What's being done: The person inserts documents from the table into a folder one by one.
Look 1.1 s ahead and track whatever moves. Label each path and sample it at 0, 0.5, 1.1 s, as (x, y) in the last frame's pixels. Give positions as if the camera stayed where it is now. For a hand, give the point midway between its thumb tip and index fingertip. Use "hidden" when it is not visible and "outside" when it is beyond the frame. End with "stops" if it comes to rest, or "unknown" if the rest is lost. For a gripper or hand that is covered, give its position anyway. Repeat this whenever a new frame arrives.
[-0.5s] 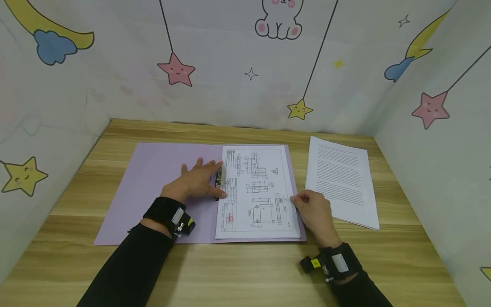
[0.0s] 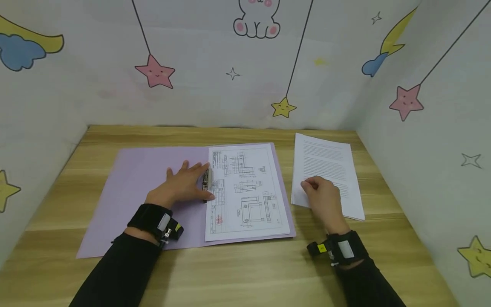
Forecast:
right hand: (298, 183) (334, 185) (346, 191)

